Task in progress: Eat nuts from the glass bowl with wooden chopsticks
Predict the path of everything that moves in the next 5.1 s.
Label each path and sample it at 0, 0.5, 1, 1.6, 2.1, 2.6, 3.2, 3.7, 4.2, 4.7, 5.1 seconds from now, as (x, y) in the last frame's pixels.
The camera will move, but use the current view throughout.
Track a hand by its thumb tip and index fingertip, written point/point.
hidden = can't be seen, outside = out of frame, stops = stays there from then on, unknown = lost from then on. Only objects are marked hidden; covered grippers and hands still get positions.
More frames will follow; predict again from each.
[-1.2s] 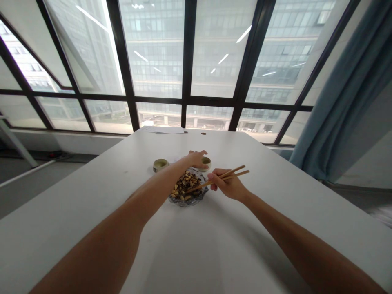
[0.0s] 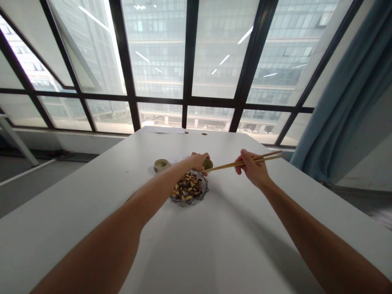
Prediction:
pair of wooden chopsticks: (241, 163) (235, 167) (230, 173) (219, 175) (225, 176) (218, 186) (215, 188) (212, 190) (212, 190) (216, 191) (219, 189)
left hand: (206, 176)/(208, 159) (207, 175)/(209, 159) (209, 166)/(203, 158) (165, 156)/(162, 153) (169, 167)/(164, 157) (169, 166)/(164, 157) (169, 166)/(164, 156) (168, 167)/(161, 156) (168, 167)/(163, 158) stops
right hand: (241, 149)/(235, 163) (226, 160)/(227, 168) (222, 162)/(221, 175) (210, 171)/(210, 176) (216, 168)/(213, 178) (209, 178)/(211, 189) (208, 181)/(209, 191) (205, 182)/(208, 192) (207, 182)/(208, 193) (208, 182)/(209, 192) (211, 180)/(209, 188)

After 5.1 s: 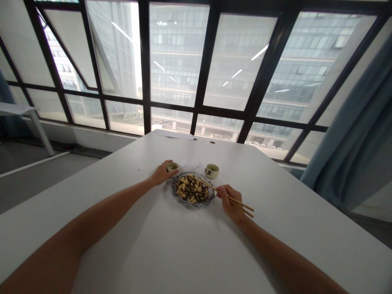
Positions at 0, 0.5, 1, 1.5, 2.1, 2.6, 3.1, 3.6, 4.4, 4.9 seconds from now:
pair of wooden chopsticks: (227, 197) (220, 192) (230, 188) (230, 189) (227, 195) (229, 191) stops
small clear plastic cup: (186, 167) (186, 167) (186, 167) (186, 167) (186, 167) (186, 167) (186, 167) (186, 167) (186, 164) (187, 159)
left hand: (178, 170)/(173, 162) (178, 170)/(174, 161) (177, 173)/(172, 161) (178, 173)/(172, 162) (176, 172)/(172, 158) (174, 171)/(169, 158) (175, 171)/(168, 159) (175, 167)/(166, 158) (186, 169)/(188, 153) (186, 165)/(191, 152)
right hand: (220, 187)/(216, 194) (208, 185)/(211, 191) (228, 179)/(224, 187) (232, 179)/(227, 187) (223, 187)/(221, 195) (228, 182)/(223, 190) (231, 180)/(226, 187) stops

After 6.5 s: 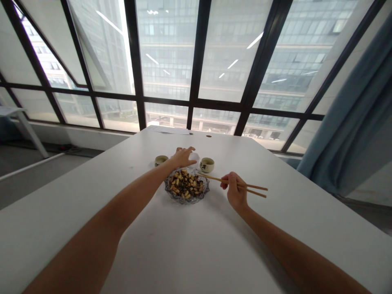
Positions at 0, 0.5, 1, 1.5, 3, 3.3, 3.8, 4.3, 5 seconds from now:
pair of wooden chopsticks: (233, 183) (218, 189) (223, 183) (221, 186) (225, 184) (220, 186) (218, 186) (212, 189) (213, 185)
left hand: (196, 162)/(195, 150) (176, 158)/(174, 152) (168, 164)/(159, 155) (169, 165)/(162, 156) (170, 167)/(164, 158) stops
right hand: (231, 173)/(222, 181) (210, 179)/(210, 192) (223, 173)/(215, 182) (210, 178)/(211, 188) (217, 172)/(213, 183) (208, 178)/(211, 188) (206, 181)/(207, 186) (201, 185)/(201, 186) (203, 179)/(203, 183)

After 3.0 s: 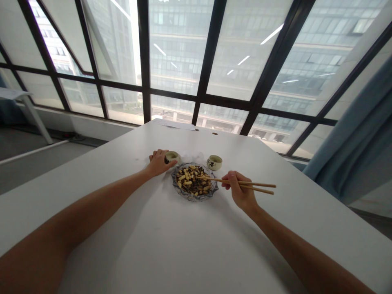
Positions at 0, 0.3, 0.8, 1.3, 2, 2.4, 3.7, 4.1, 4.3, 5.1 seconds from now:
pair of wooden chopsticks: (236, 184) (230, 185) (227, 185) (221, 188) (223, 183) (220, 178) (233, 178) (230, 184) (231, 184) (234, 173)
right hand: (229, 171)/(222, 181) (218, 176)/(219, 186) (215, 179)/(215, 184) (209, 182)/(208, 184) (213, 177)/(211, 180) (209, 173)/(208, 176) (227, 167)/(221, 177) (217, 177)/(219, 186) (217, 177)/(219, 186) (231, 160)/(224, 173)

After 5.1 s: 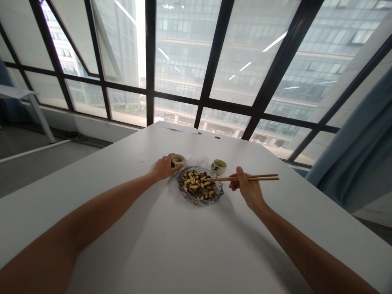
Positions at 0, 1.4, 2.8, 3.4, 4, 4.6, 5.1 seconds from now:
pair of wooden chopsticks: (241, 178) (237, 180) (241, 187) (239, 186) stops
right hand: (238, 165)/(230, 178) (231, 170)/(225, 179) (245, 176)/(233, 183) (244, 177)/(232, 184) (243, 176)/(231, 184) (239, 178)/(228, 184) (239, 176)/(226, 185)

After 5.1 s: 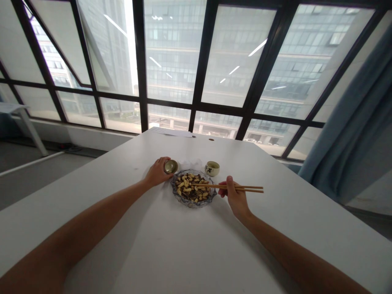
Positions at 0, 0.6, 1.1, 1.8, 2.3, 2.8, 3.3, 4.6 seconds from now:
pair of wooden chopsticks: (228, 187) (231, 187) (229, 188) (227, 186) (227, 188) (228, 193) (226, 195) (230, 191)
left hand: (172, 173)/(170, 160) (172, 174)/(170, 160) (172, 173)/(171, 160) (172, 174)/(171, 160) (172, 173)/(171, 160) (172, 174)/(172, 161) (172, 174)/(172, 161) (178, 162)/(172, 151)
right hand: (229, 176)/(219, 186) (231, 176)/(221, 185) (229, 178)/(221, 186) (226, 178)/(220, 188) (224, 179)/(219, 187) (220, 184)/(217, 193) (217, 187)/(216, 195) (224, 182)/(220, 188)

